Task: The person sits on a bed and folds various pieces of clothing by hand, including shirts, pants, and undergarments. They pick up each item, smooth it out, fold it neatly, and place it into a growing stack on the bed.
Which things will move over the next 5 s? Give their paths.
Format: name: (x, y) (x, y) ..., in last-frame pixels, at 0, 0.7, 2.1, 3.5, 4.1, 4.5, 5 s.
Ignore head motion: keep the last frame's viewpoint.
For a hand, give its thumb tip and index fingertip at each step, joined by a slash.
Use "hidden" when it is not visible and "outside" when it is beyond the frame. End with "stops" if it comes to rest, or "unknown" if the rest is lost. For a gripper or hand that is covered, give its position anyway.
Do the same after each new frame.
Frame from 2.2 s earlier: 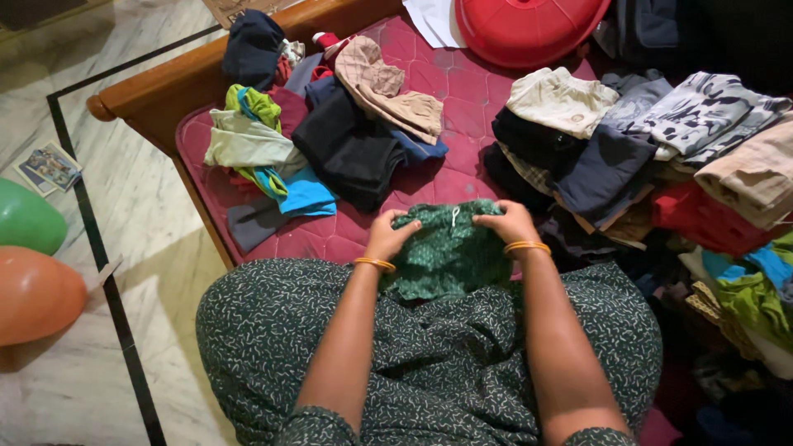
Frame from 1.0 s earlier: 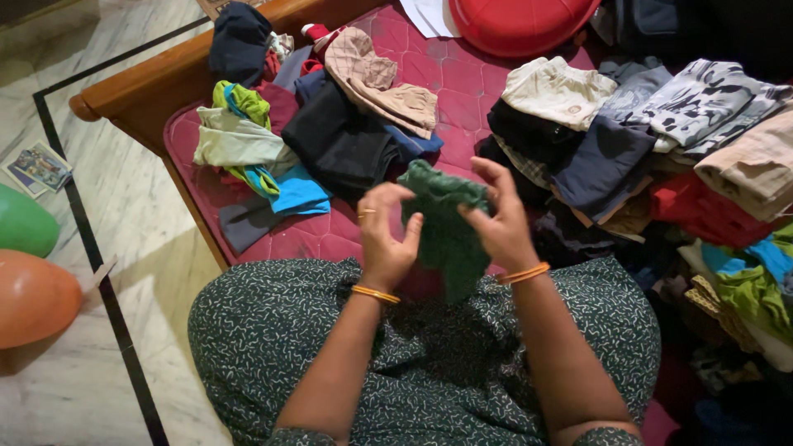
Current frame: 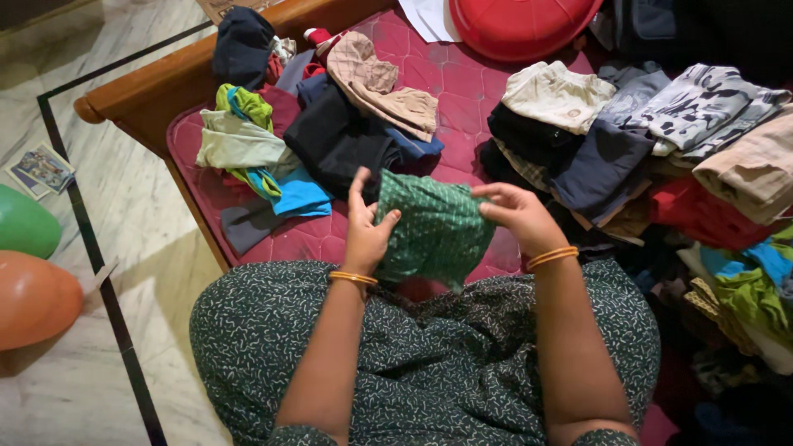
green patterned shorts: (434, 228) (432, 192) (436, 221) (424, 230) (454, 214) (596, 23) (564, 89)
left hand: (399, 214)/(374, 175) (395, 228)/(414, 214) (405, 227)/(392, 215) (416, 250)/(419, 221) (416, 250)/(392, 219) (434, 290)/(394, 222) (440, 292)/(399, 220)
right hand: (479, 214)/(471, 200) (460, 213)/(450, 195) (455, 230)/(474, 208) (430, 253)/(433, 217) (469, 221)/(467, 206) (583, 91)/(592, 51) (500, 131)/(502, 123)

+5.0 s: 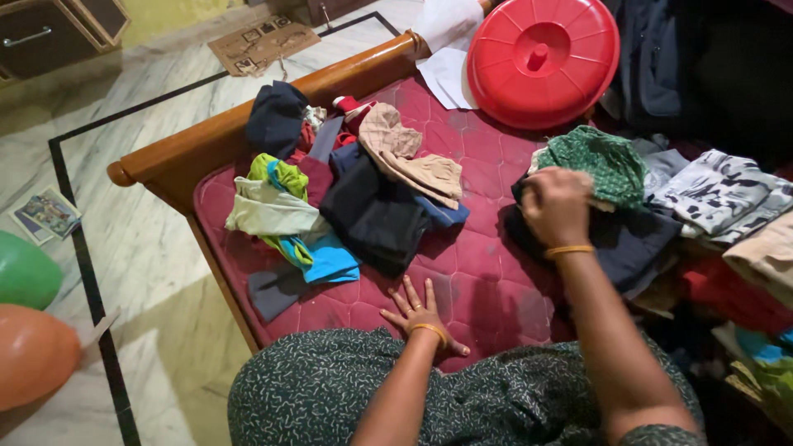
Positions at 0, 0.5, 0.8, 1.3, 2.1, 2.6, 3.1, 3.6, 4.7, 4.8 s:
plain beige pants: (401, 164) (413, 174) (463, 177) (538, 309) (613, 386) (492, 307) (445, 298) (437, 299) stops
left hand: (467, 355)/(424, 277) (463, 354)/(421, 279) (466, 355)/(424, 278) (468, 326)/(425, 273) (494, 355)/(499, 330) (358, 282)/(351, 285) (338, 289)/(324, 279) (333, 275)/(324, 263) (334, 279)/(316, 275) (331, 280)/(310, 274)
right hand: (528, 196)/(531, 188) (444, 194)/(444, 189) (498, 159)/(493, 168) (570, 287)/(570, 257) (662, 329)/(670, 293) (593, 272)/(593, 248) (519, 282)/(525, 269) (494, 300)/(497, 284) (489, 302)/(493, 298) (489, 298)/(493, 293)

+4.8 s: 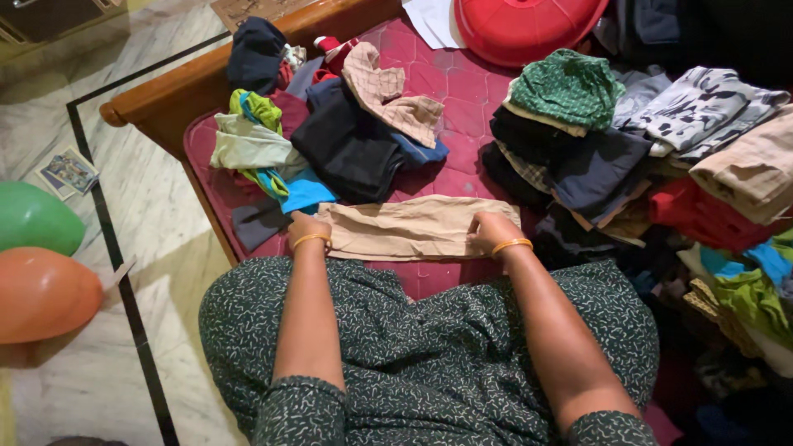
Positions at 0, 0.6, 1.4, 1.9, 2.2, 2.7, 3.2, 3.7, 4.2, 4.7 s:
plain beige pants: (415, 228) (417, 229) (421, 229) (453, 219) (468, 226) (459, 228) (437, 231) (446, 239) (437, 219) (450, 210)
left hand: (320, 223)/(301, 219) (321, 229)/(313, 229) (348, 215)/(345, 218) (392, 196)/(406, 201) (423, 221)/(422, 205) (429, 237)/(410, 218) (432, 231)/(440, 224) (441, 244)/(414, 221) (428, 226)/(434, 215) (412, 211)/(420, 212)
right hand: (469, 237)/(473, 233) (448, 253)/(447, 248) (443, 249)/(447, 244) (472, 214)/(477, 212) (514, 218)/(531, 213) (464, 232)/(475, 204) (439, 225)/(432, 224) (459, 243)/(475, 242) (450, 215)/(476, 199) (463, 215)/(460, 216)

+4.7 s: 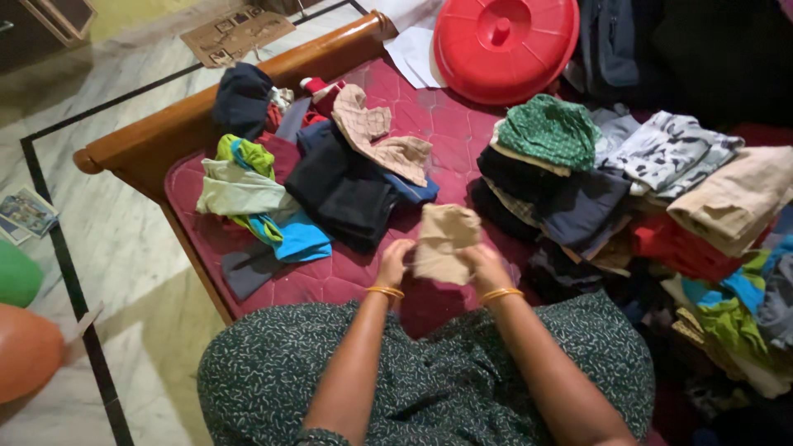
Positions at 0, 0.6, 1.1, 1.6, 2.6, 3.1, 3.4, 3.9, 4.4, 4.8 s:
plain beige pants: (447, 243) (570, 123) stops
beige checked shirt: (377, 138) (377, 138) (384, 139) (446, 145) (437, 271) (438, 272) (428, 262) (424, 288) (424, 292) (429, 254)
left hand: (408, 243)/(415, 243) (445, 287)/(404, 242) (447, 286)/(406, 246) (447, 287)/(407, 247) (398, 249)/(390, 240) (413, 268)/(402, 253) (376, 241)/(378, 245) (386, 282)/(393, 281) (380, 272)/(365, 265) (376, 247)/(364, 224)
right hand: (460, 247)/(456, 247) (548, 162)/(568, 128) (419, 185)/(421, 177) (495, 166)/(502, 165) (441, 290)/(429, 284) (451, 275)/(458, 257) (469, 255)/(469, 245) (473, 303)/(479, 306) (466, 274)/(464, 266) (489, 245)/(493, 236)

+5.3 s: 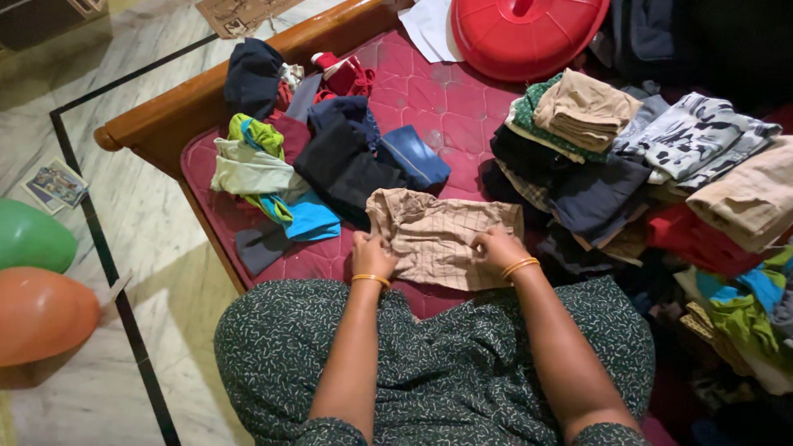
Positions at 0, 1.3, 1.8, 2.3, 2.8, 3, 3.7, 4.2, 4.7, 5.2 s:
beige checked shirt: (440, 240) (439, 266) (441, 266) (440, 265) (437, 263) (435, 259) stops
left hand: (395, 255)/(385, 248) (386, 302)/(382, 297) (396, 261)/(385, 258) (386, 213)/(396, 207) (399, 305)/(385, 290) (391, 258)/(386, 253) (377, 235)/(364, 227) (378, 232)/(380, 223) (374, 238)/(367, 231) (377, 225)/(377, 230)
right hand: (474, 262)/(475, 248) (486, 300)/(489, 293) (470, 307)/(480, 301) (471, 304)/(476, 298) (492, 297)/(489, 288) (491, 280)/(488, 271) (492, 250)/(496, 238) (497, 256)/(499, 250) (489, 227)/(491, 224) (488, 227)/(494, 220)

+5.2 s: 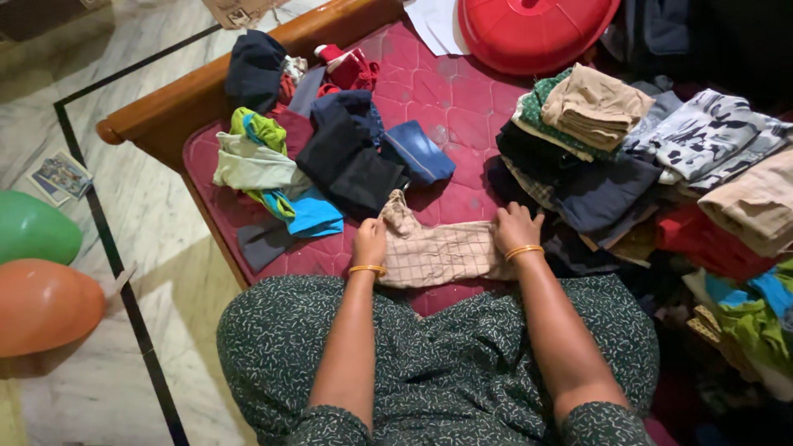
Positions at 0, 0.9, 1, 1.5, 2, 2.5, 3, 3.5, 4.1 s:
beige checked shirt: (439, 251) (452, 269) (449, 267) (447, 253) (461, 250) stops
left hand: (382, 220)/(381, 225) (420, 267)/(437, 250) (404, 266)/(412, 244) (373, 243)/(375, 235) (440, 271)/(449, 252) (431, 251)/(403, 236) (446, 259)/(427, 237) (436, 246)/(440, 240) (450, 261)/(440, 260)
right hand: (493, 224)/(500, 216) (441, 253)/(445, 224) (443, 253)/(447, 241) (423, 281)/(412, 264) (459, 276)/(460, 275) (453, 253)/(465, 248) (448, 260)/(438, 250) (462, 248)/(455, 242) (475, 248)/(480, 236)

